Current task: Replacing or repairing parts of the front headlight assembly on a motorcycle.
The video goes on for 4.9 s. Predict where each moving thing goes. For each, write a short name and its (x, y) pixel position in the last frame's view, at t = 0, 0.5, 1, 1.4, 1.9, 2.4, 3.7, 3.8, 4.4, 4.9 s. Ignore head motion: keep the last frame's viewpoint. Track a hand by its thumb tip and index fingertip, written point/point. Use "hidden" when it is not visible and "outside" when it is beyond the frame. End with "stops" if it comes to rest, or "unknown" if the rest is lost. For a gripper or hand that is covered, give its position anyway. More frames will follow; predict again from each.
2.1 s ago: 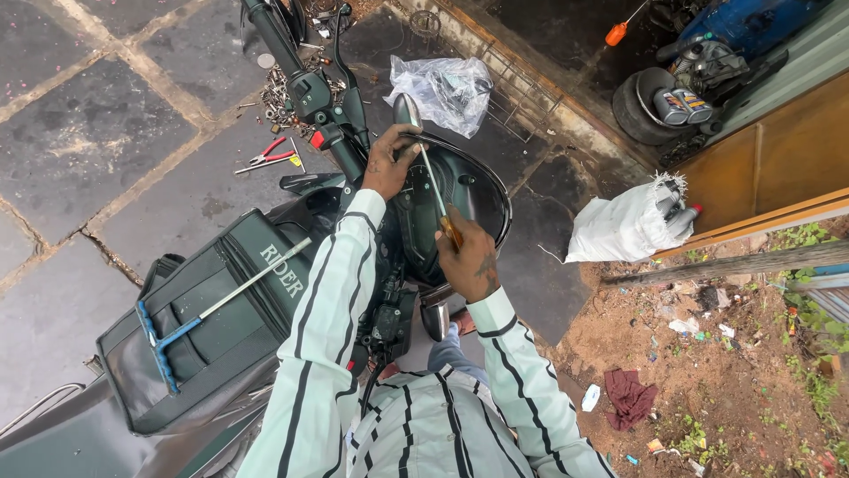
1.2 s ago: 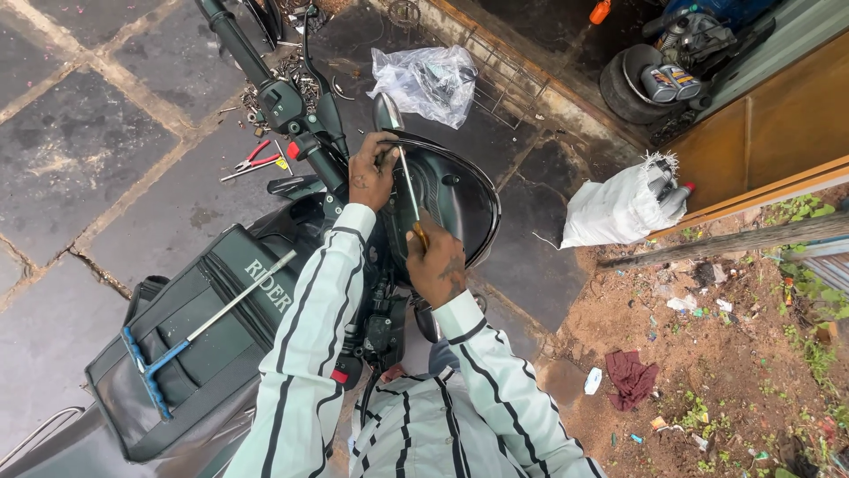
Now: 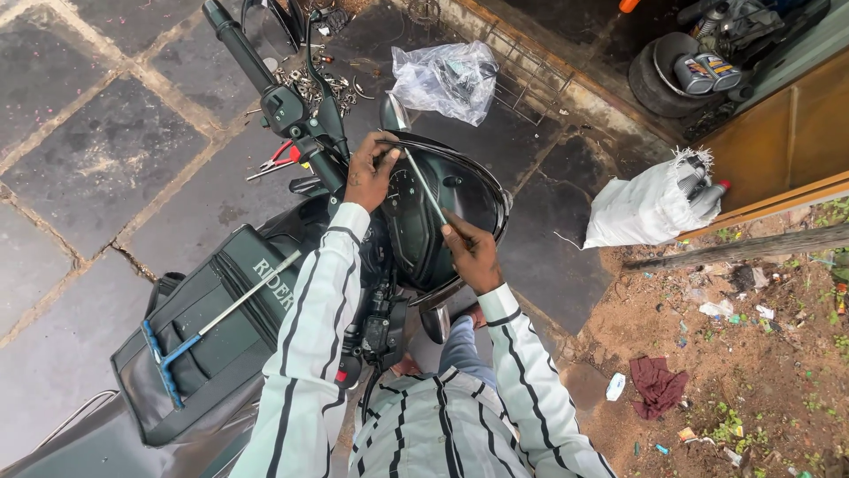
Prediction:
orange-handled screwdriver: (435, 206) (434, 202) (441, 200) (442, 204) (449, 205) (461, 187) (493, 147) (455, 128) (458, 156) (465, 112)
black headlight cowl with visor: (442, 215) (441, 214) (444, 213) (444, 219) (447, 219) (455, 203) (461, 212) (466, 212) (503, 225) (505, 213)
left hand: (398, 152)/(394, 141) (401, 147)/(381, 119) (403, 149)/(394, 134) (399, 154)/(391, 143) (403, 156)/(393, 145) (413, 139)/(404, 126) (431, 142)/(419, 127) (437, 143)/(425, 127) (444, 171)/(450, 176) (467, 161)/(470, 170)
right hand: (443, 230)/(442, 212) (443, 228)/(443, 210) (449, 223)/(451, 202) (452, 226)/(452, 204) (456, 221)/(453, 200) (472, 207)/(468, 187) (476, 172)/(489, 164) (461, 155)/(470, 137) (478, 174)/(480, 156) (494, 169)/(485, 136)

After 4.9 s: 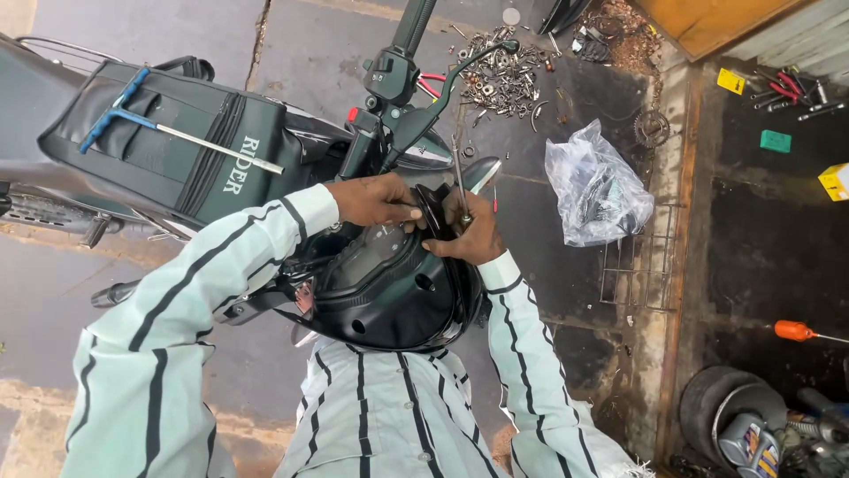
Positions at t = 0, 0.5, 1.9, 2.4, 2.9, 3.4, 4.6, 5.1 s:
orange-handled screwdriver: (462, 190) (455, 194) (466, 186) (475, 188) (486, 232) (489, 233) (500, 238) (502, 223)
black headlight cowl with visor: (395, 281) (409, 282) (414, 280) (424, 269) (432, 278) (432, 295) (430, 292) (438, 299)
left hand: (418, 218)/(417, 228) (415, 222)/(424, 214) (428, 211)/(420, 220) (432, 209)/(432, 198) (438, 213)/(433, 216) (464, 231)/(444, 209) (438, 210)/(436, 203) (461, 222)/(456, 218)
right hand: (429, 248)/(454, 222) (433, 245)/(454, 225) (440, 238)/(464, 219) (448, 226)/(466, 210) (498, 243)/(486, 220) (496, 243)/(482, 222) (496, 225)/(477, 210) (503, 212)/(483, 199)

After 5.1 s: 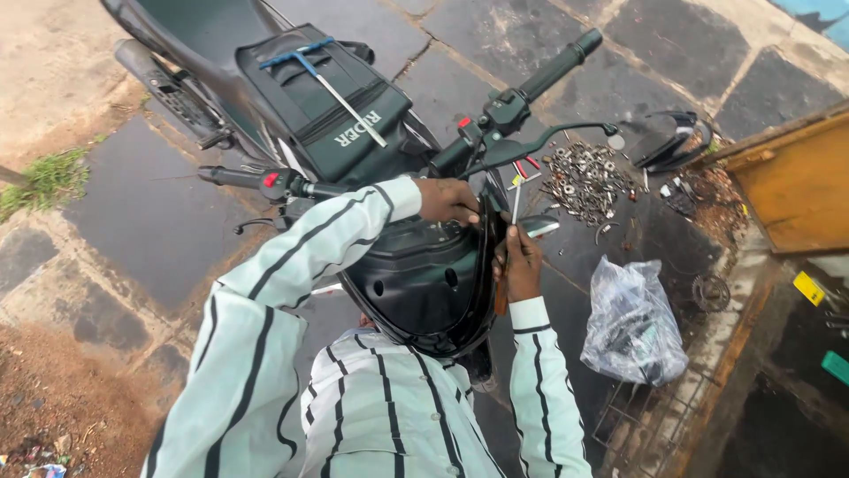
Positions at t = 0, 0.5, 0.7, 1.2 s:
black headlight cowl with visor: (424, 281) (439, 280) (425, 270) (441, 273)
left hand: (475, 220)/(471, 220) (468, 223)/(469, 215) (466, 212)/(465, 209) (466, 212)/(474, 199)
right hand: (514, 230)/(501, 216) (505, 222)/(491, 211) stops

